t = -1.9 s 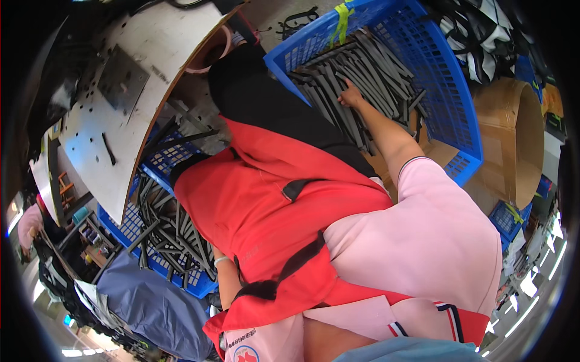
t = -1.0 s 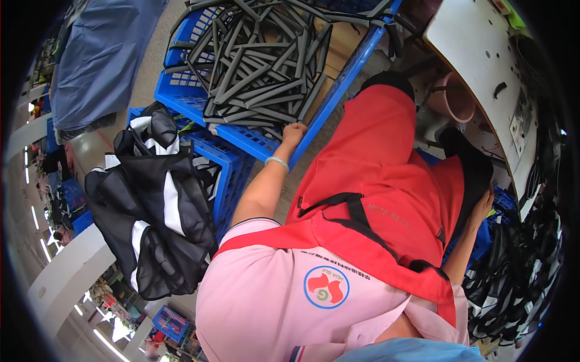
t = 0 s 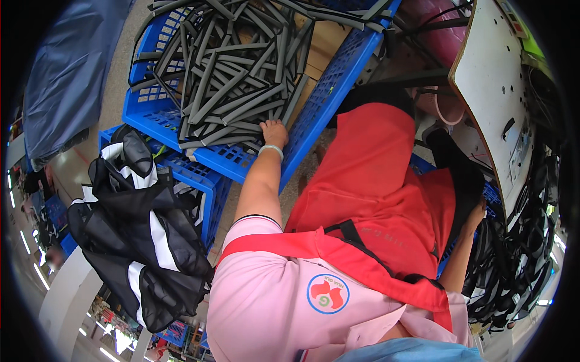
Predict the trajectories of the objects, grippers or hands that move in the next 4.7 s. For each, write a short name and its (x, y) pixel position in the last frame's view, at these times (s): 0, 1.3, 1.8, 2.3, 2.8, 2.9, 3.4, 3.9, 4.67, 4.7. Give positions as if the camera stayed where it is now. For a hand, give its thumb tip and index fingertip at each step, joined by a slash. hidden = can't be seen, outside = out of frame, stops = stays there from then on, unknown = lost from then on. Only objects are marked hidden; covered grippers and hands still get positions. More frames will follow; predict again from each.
chain of gray and black padded strips: hidden hidden hidden hidden hidden hidden (284, 113) (294, 103) (335, 152) (345, 159)
chain of gray and black padded strips: (294, 101) (331, 134) (320, 127) (338, 133) (324, 140) stops
left hand: (280, 132)/(277, 123) (324, 139)/(331, 130) (328, 156)/(324, 152) (332, 169)/(331, 161) (314, 182)/(314, 178) (306, 157)/(308, 156) (275, 136)/(267, 125) (298, 126)/(293, 115) (323, 180)/(328, 149) (327, 188)/(335, 157)
right hand: (481, 199)/(479, 193) (482, 193)/(481, 186) (481, 187)/(480, 182) (484, 184)/(485, 178) (485, 180)/(485, 174) (486, 181)/(486, 176) (483, 181)/(484, 176) (479, 178)/(481, 173) (456, 166)/(465, 151) (444, 163)/(455, 145)

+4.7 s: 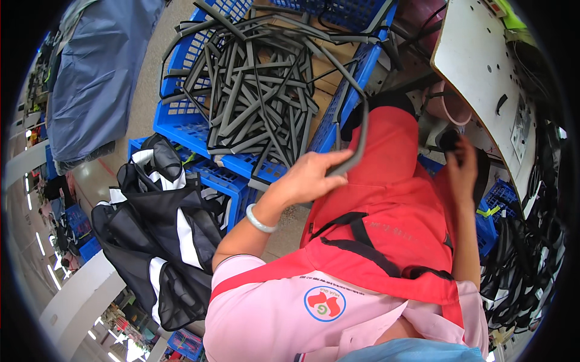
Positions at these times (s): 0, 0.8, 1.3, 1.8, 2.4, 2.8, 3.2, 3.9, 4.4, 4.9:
chain of gray and black padded strips: (358, 154) (429, 258) (448, 271) (426, 251) (396, 263) (370, 235) (364, 226) (405, 237) (437, 219) (443, 198)
left hand: (343, 181)/(348, 153) (364, 248)/(370, 234) (352, 66)/(331, 66) (315, 93)/(307, 90) (383, 280)/(404, 265) (355, 103)/(350, 102) (383, 108)/(368, 105) (478, 156)/(462, 183) (527, 147)/(528, 141) (537, 134)/(536, 129)
right hand: (453, 156)/(460, 136) (503, 241)/(517, 249) (511, 313)/(503, 309) (495, 258)/(504, 250) (430, 181)/(414, 163) (397, 203)/(392, 156) (356, 252)/(345, 201) (480, 174)/(484, 151) (518, 169)/(512, 161) (494, 171)/(490, 165)

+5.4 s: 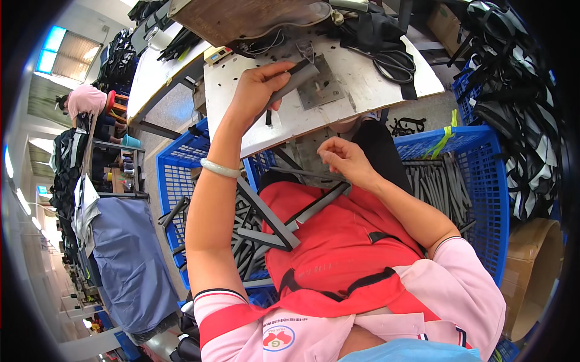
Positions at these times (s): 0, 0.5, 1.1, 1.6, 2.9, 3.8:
chain of gray and black padded strips: (270, 217) (300, 199) (322, 206) (334, 122) (318, 71) (314, 175)
left hand: (288, 75)/(293, 69) (318, 145)/(305, 141) (358, 160)/(362, 154) (332, 123)/(332, 122) (306, 69)/(307, 70) (337, 132)/(341, 140)
right hand: (323, 154)/(321, 154) (437, 104)/(435, 110) (373, 167)/(362, 143) (379, 118)/(377, 101) (351, 66)/(335, 46) (353, 160)/(346, 145)

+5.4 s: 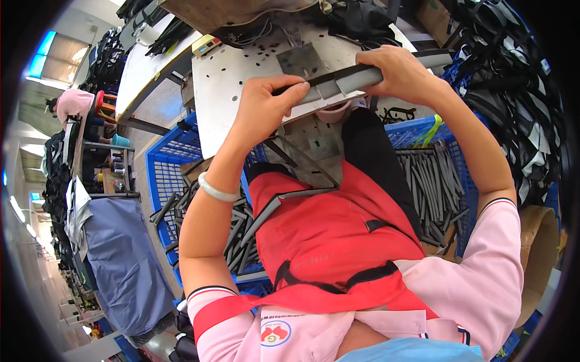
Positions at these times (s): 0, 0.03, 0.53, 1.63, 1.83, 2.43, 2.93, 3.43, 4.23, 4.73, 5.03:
chain of gray and black padded strips: (306, 93) (306, 89) (297, 66) (329, 162) (333, 171) (335, 160) (303, 184) (301, 87) (297, 63) (286, 145) (280, 146)
bundle of gray padded strips: (385, 71) (385, 67) (372, 48) (394, 99) (414, 86) (401, 136) (386, 143) (382, 65) (367, 46) (352, 125) (355, 115)
left hand: (307, 89)/(306, 90) (306, 85)/(305, 86) (296, 60)/(295, 61) (332, 115)/(336, 105) (358, 140)/(360, 126) (343, 155)/(348, 143) (335, 160)/(333, 160) (307, 82)/(303, 81) (297, 54)/(295, 56) (305, 65)/(302, 64) (329, 85)/(333, 98)
right hand: (366, 89)/(365, 69) (363, 84)/(363, 64) (349, 62)/(345, 39) (370, 112)/(365, 98) (393, 102)/(391, 78) (383, 151)/(372, 134) (377, 161)/(364, 143) (362, 78)/(355, 59) (350, 57)/(338, 34) (329, 138)/(320, 129) (337, 132)/(329, 117)

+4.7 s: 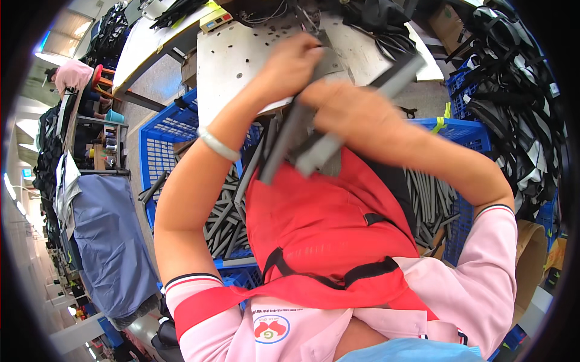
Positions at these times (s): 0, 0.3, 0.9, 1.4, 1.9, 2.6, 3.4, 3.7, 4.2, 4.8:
chain of gray and black padded strips: (290, 127) (285, 126) (326, 59) (321, 43) (294, 129) (319, 88) (324, 47) (320, 39) (306, 37) (265, 43)
bundle of gray padded strips: (362, 113) (367, 104) (402, 49) (390, 35) (373, 114) (404, 74) (389, 43) (388, 34) (388, 30) (406, 27)
left hand: (320, 48)/(316, 47) (344, 70)/(345, 84) (319, 54)/(317, 56) (311, 38)/(311, 42) (330, 68)/(321, 74) (313, 89)/(309, 85) (312, 51)/(304, 46) (310, 41)/(304, 39) (303, 33)/(303, 34) (279, 27)/(281, 29)
right hand: (338, 123)/(330, 113) (345, 119)/(339, 103) (386, 61)/(377, 27) (373, 46)/(369, 16) (346, 123)/(337, 110) (392, 92)/(382, 66) (375, 53)/(368, 29) (372, 45)/(367, 25) (370, 41)/(368, 24) (391, 36)/(389, 23)

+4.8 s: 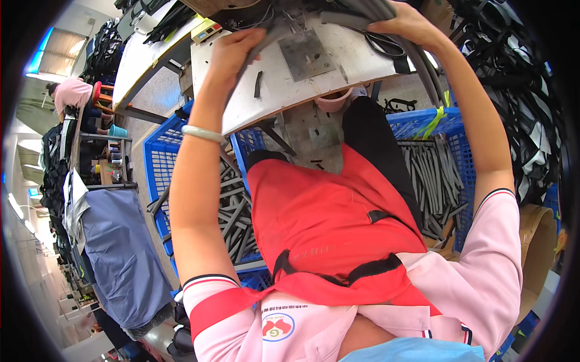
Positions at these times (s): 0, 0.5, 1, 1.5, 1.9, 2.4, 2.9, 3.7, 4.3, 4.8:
chain of gray and black padded strips: (254, 52) (273, 191) (310, 167) (308, 164) (305, 169) (319, 91) (317, 49) (280, 120) (294, 86) (312, 62)
bundle of gray padded strips: (390, 20) (357, 133) (452, 144) (417, 182) hidden hidden hidden hidden hidden hidden
gray and black padded strip: hidden hidden hidden hidden hidden hidden hidden (349, 93) (385, 61) (394, 44)
left hand: (266, 35)/(269, 36) (315, 108)/(314, 111) (264, 177)/(266, 173) (260, 201)/(264, 191) (289, 172)/(285, 176) (303, 96)/(301, 104) (305, 48)/(304, 51) (306, 62)/(299, 61) (309, 99)/(309, 80) (302, 60)/(301, 61)
right hand: (376, 31)/(373, 18) (325, 164)/(316, 155) (451, 119)/(446, 119) (404, 172)/(417, 161) (345, 169)/(336, 137) (353, 91)/(346, 72) (350, 47)/(342, 31) (320, 117)/(315, 105) (366, 78)/(355, 55) (373, 56)/(363, 34)

